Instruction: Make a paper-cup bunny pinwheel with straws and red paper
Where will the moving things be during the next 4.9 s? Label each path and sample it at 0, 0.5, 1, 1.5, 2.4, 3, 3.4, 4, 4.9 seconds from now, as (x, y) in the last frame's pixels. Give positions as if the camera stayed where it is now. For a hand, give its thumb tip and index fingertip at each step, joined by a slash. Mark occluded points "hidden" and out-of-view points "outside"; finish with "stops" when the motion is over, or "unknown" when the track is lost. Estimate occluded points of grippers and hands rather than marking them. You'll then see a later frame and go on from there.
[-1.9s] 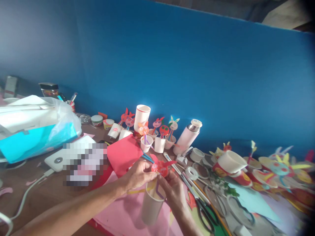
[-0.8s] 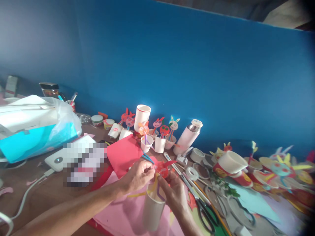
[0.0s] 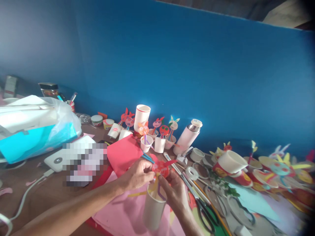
left hand: (156, 175)/(153, 180) (154, 172)/(150, 176) (156, 171)/(152, 178) (157, 163)/(154, 176) (159, 167)/(152, 177) (162, 174)/(159, 179) (158, 174)/(153, 178) (157, 177)/(156, 182) unknown
right hand: (160, 174)/(158, 176) (158, 175)/(157, 177) (157, 176)/(156, 179) (159, 175)/(158, 178) (157, 175)/(156, 178) (159, 175)/(157, 176) (159, 175)/(157, 175) (162, 173)/(159, 180) (162, 175)/(163, 183)

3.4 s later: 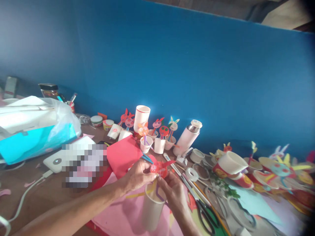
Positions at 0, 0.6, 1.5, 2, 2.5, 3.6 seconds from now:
paper cup with straws and red bunny head: (155, 199) (154, 202) (153, 206) (153, 199) (153, 199) (153, 185)
right hand: (159, 176)/(157, 176) (162, 174)/(158, 181) (161, 176)/(163, 184) (168, 172)/(163, 181) (161, 175)/(159, 181) (168, 172)/(164, 173)

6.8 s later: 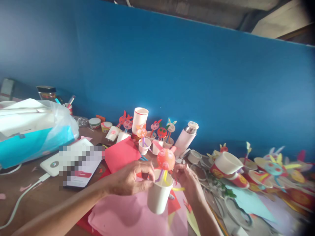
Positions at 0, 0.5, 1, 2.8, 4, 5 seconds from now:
paper cup with straws and red bunny head: (161, 187) (159, 190) (159, 191) (151, 193) (152, 187) (151, 184)
right hand: (185, 166)/(176, 170) (174, 175)/(164, 169) (167, 176)/(162, 169) (159, 176)/(154, 178) (164, 174)/(161, 172) (155, 184)/(155, 187)

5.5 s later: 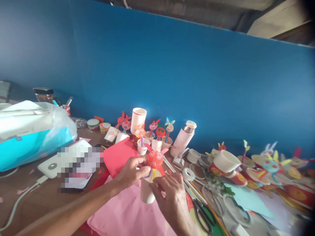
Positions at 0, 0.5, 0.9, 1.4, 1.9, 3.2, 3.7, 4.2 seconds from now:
paper cup with straws and red bunny head: (150, 182) (150, 181) (149, 182) (151, 180) (158, 179) (143, 211) (144, 212) (149, 209)
left hand: (151, 168)/(155, 166) (153, 167)/(153, 168) (151, 168)/(151, 171) (151, 167)/(152, 166) (153, 176)/(159, 176) (152, 187)/(151, 194) (153, 189)/(152, 195) unknown
right hand: (154, 183)/(154, 187) (154, 183)/(153, 187) (153, 184)/(153, 189) (155, 181)/(156, 187) (160, 178)/(159, 182) (158, 190)/(153, 173) (156, 189)/(152, 179) (160, 181)/(154, 171)

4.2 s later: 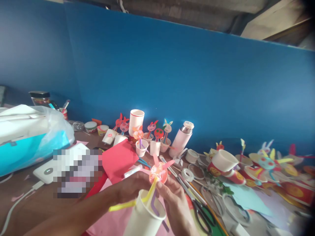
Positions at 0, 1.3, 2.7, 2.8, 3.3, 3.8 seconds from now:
paper cup with straws and red bunny head: (147, 212) (146, 204) (143, 199) stops
right hand: (158, 183)/(151, 173) (154, 178)/(150, 174) (151, 179)/(152, 182) (152, 178)/(153, 182) (156, 180)/(154, 186) (159, 179)/(159, 187)

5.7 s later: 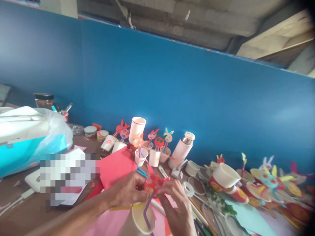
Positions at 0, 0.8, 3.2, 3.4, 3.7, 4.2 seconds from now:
paper cup with straws and red bunny head: (143, 217) (146, 212) (149, 210) stops
left hand: (150, 196)/(140, 197) (154, 187)/(152, 193) (158, 192)/(156, 194) (158, 190)/(157, 194) (158, 189)/(160, 190) (155, 188)/(157, 192)
right hand: (161, 193)/(157, 196) (158, 188)/(155, 190) (156, 189)/(157, 187) (156, 190)/(157, 187) (156, 189)/(157, 187) (156, 188)/(161, 185)

